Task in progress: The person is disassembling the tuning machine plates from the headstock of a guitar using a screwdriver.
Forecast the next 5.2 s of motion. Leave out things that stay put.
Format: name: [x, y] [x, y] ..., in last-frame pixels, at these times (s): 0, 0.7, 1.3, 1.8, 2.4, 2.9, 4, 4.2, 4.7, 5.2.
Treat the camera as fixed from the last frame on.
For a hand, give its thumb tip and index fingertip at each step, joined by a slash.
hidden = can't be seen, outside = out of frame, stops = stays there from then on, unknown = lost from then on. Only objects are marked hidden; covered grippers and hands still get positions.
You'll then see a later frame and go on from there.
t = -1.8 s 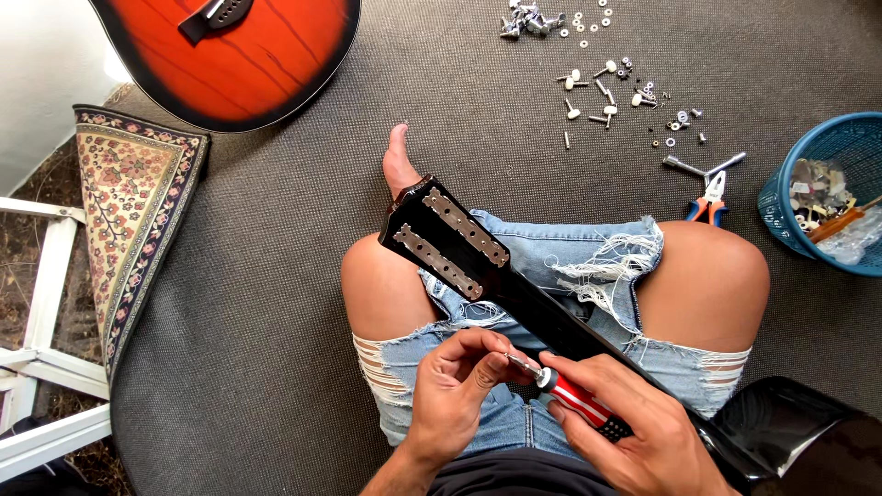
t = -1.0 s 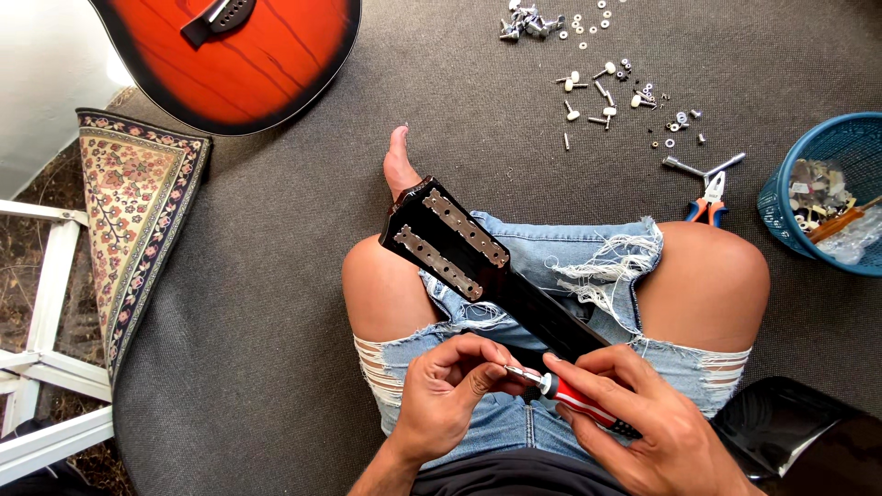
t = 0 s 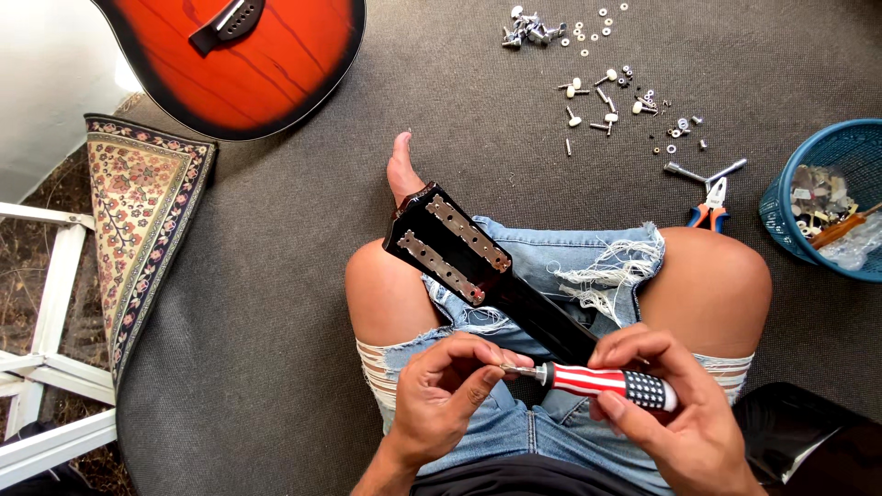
stars-and-stripes screwdriver: [595, 382] [599, 354] [589, 331] [575, 317] [574, 310] [576, 315] [587, 321] [587, 320] [586, 322] [577, 320]
black guitar: [546, 322] [546, 322] [529, 301] [523, 292] [521, 287] [529, 287] stops
metal tuning machine plate: [441, 267] [441, 267] [442, 268] [443, 268] [442, 269] [443, 267] [433, 286] [432, 286] [440, 271] [440, 271]
left hand: [496, 371]/[496, 364] [422, 323]/[394, 318] [436, 248]/[404, 189] [435, 250]/[407, 191] [434, 249]/[408, 192] [436, 244]/[411, 190] [454, 291]/[385, 215] stops
right hand: [604, 394]/[607, 369] [624, 356]/[620, 332] [612, 336]/[617, 314] [593, 322]/[605, 303] [591, 317]/[603, 302] [594, 319]/[606, 304] [608, 329]/[621, 310] [609, 328]/[620, 311] [607, 328]/[617, 311] [597, 329]/[608, 312]

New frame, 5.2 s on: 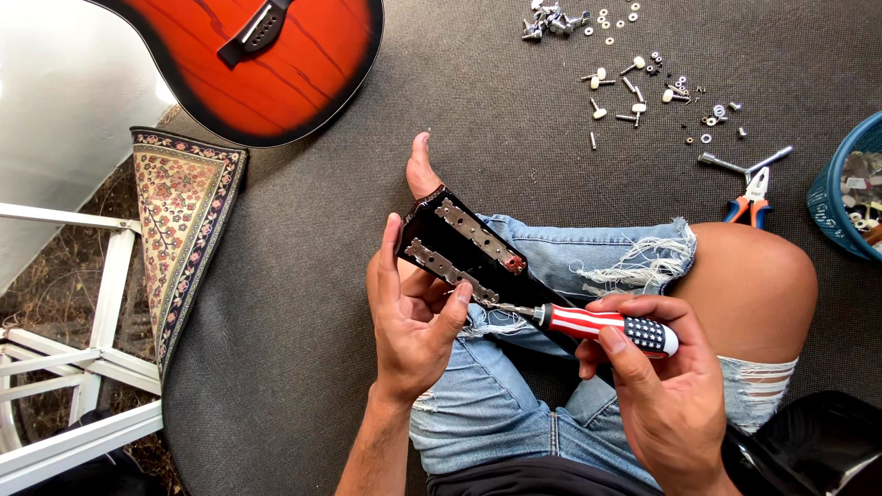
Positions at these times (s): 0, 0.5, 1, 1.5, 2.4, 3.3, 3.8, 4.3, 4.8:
stars-and-stripes screwdriver: [591, 325] [579, 323] [572, 324] [573, 327] [576, 327] [578, 328] [576, 328] [557, 326] [553, 326]
left hand: [463, 288]/[392, 223] [452, 287]/[395, 223] [452, 287]/[391, 222] [453, 290]/[391, 221] [429, 266]/[408, 212] stops
right hand: [612, 335]/[624, 316] [582, 340]/[610, 319] [577, 341]/[606, 321] [580, 344]/[609, 324] [581, 343]/[611, 323] [583, 344]/[612, 325] [581, 344]/[611, 325] [557, 343]/[588, 324] [554, 343]/[586, 324]

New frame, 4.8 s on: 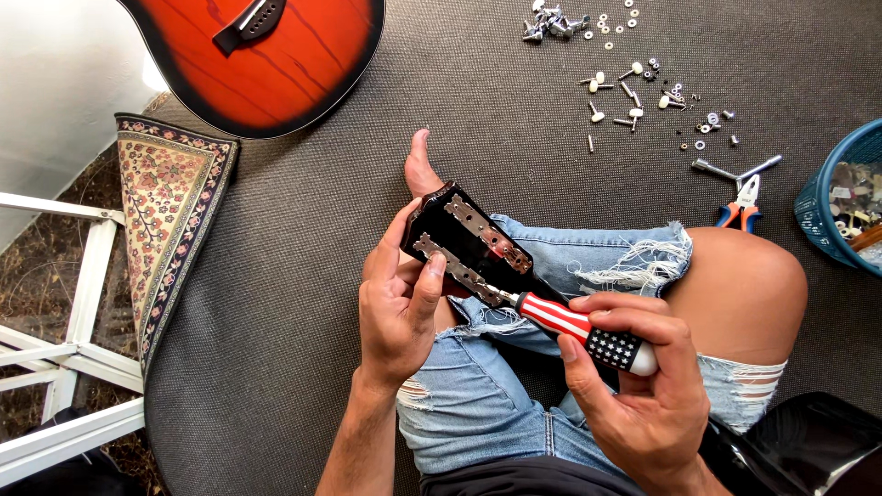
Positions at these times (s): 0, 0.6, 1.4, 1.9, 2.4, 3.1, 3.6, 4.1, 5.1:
stars-and-stripes screwdriver: [568, 325] [566, 325] [549, 334] [525, 339] [507, 336] [519, 335] [514, 332] stops
black guitar: [537, 289] [538, 289] [536, 292] [522, 291] [511, 292] [507, 290] [495, 291] [516, 286] [513, 286]
metal tuning machine plate: [459, 271] [459, 272] [458, 271] [455, 274] [450, 275] [448, 271] [435, 276] [450, 271] [447, 271]
left hand: [437, 262]/[412, 208] [436, 261]/[413, 209] [435, 260]/[415, 206] [432, 261]/[417, 208] [433, 265]/[412, 208] [430, 261]/[410, 207] [418, 260]/[395, 193] [430, 259]/[415, 205] [425, 258]/[416, 210]
right hand: [569, 342]/[602, 323] [563, 344]/[596, 324] [541, 355]/[563, 337] [528, 365]/[518, 331] [497, 357]/[514, 318] [508, 364]/[537, 313] [508, 357]/[530, 313] [523, 370]/[519, 310] [514, 371]/[517, 302]

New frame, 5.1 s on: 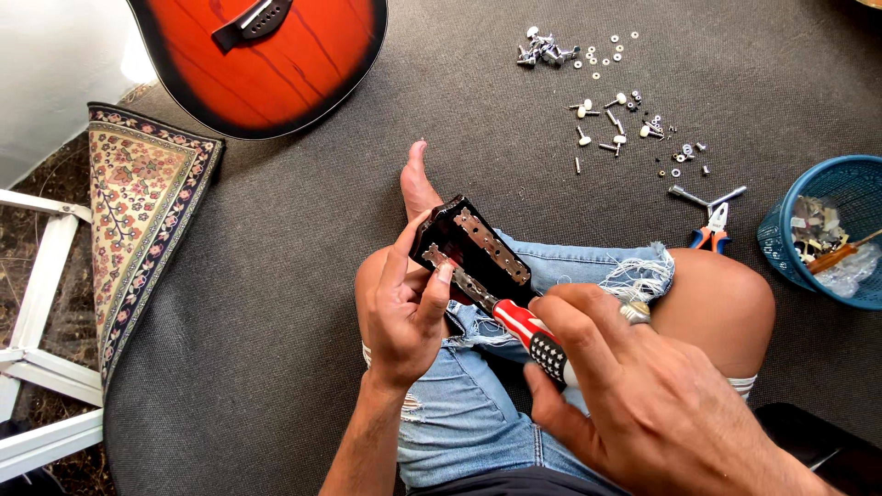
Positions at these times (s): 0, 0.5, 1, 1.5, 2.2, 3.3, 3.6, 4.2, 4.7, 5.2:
stars-and-stripes screwdriver: [533, 336] [523, 339] [525, 337] [535, 324] [532, 326] [532, 326] [532, 321] [518, 310] [512, 318] [522, 316]
black guitar: [526, 295] [519, 291] [506, 297] [511, 294] [512, 293] [519, 296] [504, 294] stops
metal tuning machine plate: [462, 278] [461, 278] [452, 284] [454, 281] [454, 279] [455, 277] [443, 283] stops
left hand: [443, 265]/[431, 218] [444, 266]/[429, 215] [432, 267]/[422, 202] [437, 267]/[437, 219] [437, 263]/[421, 216] [437, 266]/[421, 218] [428, 271]/[433, 213] [432, 261]/[423, 212] [432, 267]/[418, 222] [429, 266]/[424, 206]
right hand: [532, 377]/[540, 309] [525, 376]/[513, 319] [530, 371]/[525, 307] [534, 351]/[565, 317] [541, 368]/[559, 314] [540, 360]/[558, 306] [534, 360]/[561, 275] [510, 334]/[549, 305] [505, 342]/[539, 306] [525, 350]/[541, 299]

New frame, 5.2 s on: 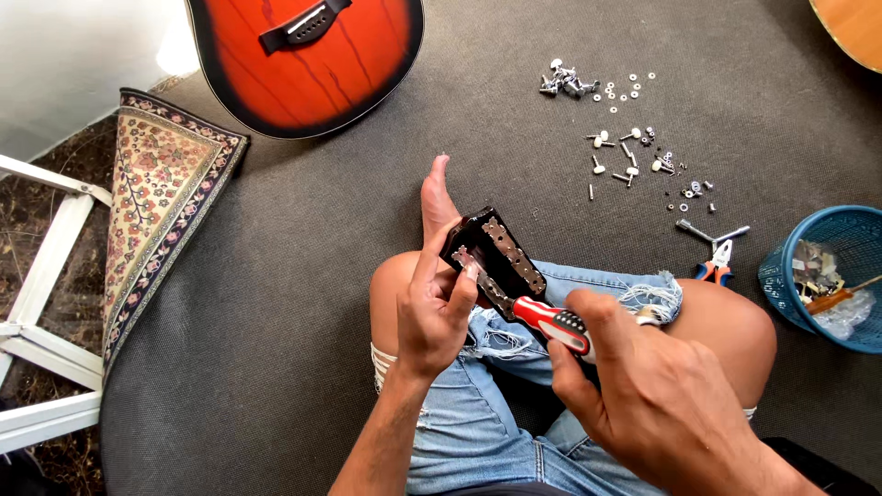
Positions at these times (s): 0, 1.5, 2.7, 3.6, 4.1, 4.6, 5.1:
stars-and-stripes screwdriver: [554, 324] [540, 327] [534, 331] [548, 338] [551, 341] [570, 341] [691, 353]
black guitar: [543, 299] [541, 298] [535, 297] [538, 305] [538, 308] [552, 312] [597, 353]
left hand: [473, 269]/[469, 213] [470, 268]/[469, 225] [470, 268]/[459, 222] [471, 279]/[459, 229] [467, 272]/[467, 223] [473, 278]/[459, 228] [494, 303]/[447, 234]
right hand: [555, 357]/[573, 309] [539, 356]/[552, 304] [533, 363]/[530, 311] [554, 375]/[554, 315] [561, 379]/[563, 310] [564, 357]/[591, 330] [740, 357]/[721, 336]

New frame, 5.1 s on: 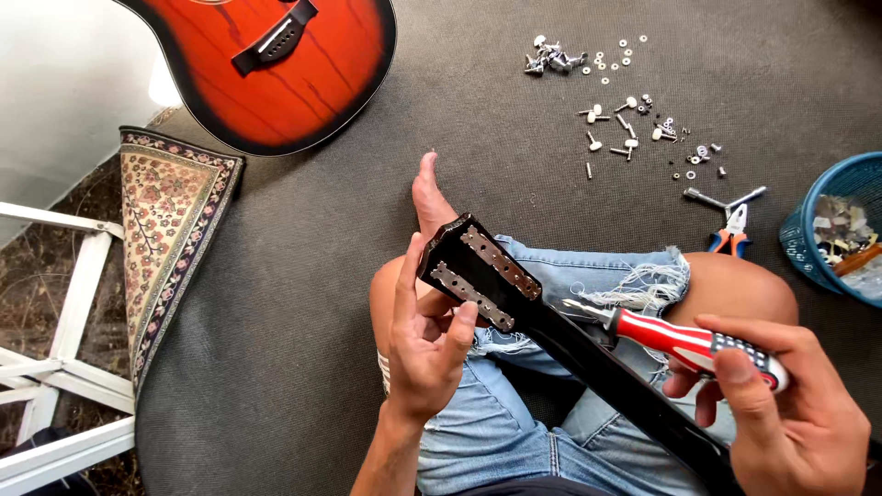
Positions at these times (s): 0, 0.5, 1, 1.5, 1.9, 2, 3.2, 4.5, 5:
stars-and-stripes screwdriver: [679, 343] [686, 344] [693, 333] [681, 337] [698, 337] [697, 336] [682, 342] [821, 250] [711, 146]
black guitar: [579, 351] [593, 350] [598, 354] [594, 354] [594, 353] [592, 351] [588, 350] [610, 367] [608, 365]
left hand: [468, 308]/[416, 242] [476, 305]/[425, 246] [463, 297]/[424, 246] [457, 294]/[429, 252] [452, 295]/[431, 246] [454, 296]/[431, 245] [456, 306]/[427, 246] [458, 298]/[450, 272] [459, 295]/[446, 272]
right hand: [729, 345]/[712, 322] [723, 351]/[708, 330] [723, 355]/[721, 335] [709, 359]/[706, 338] [709, 369]/[726, 351] [706, 369]/[724, 346] [688, 374]/[707, 340] [790, 237]/[808, 253] [687, 163]/[685, 161]

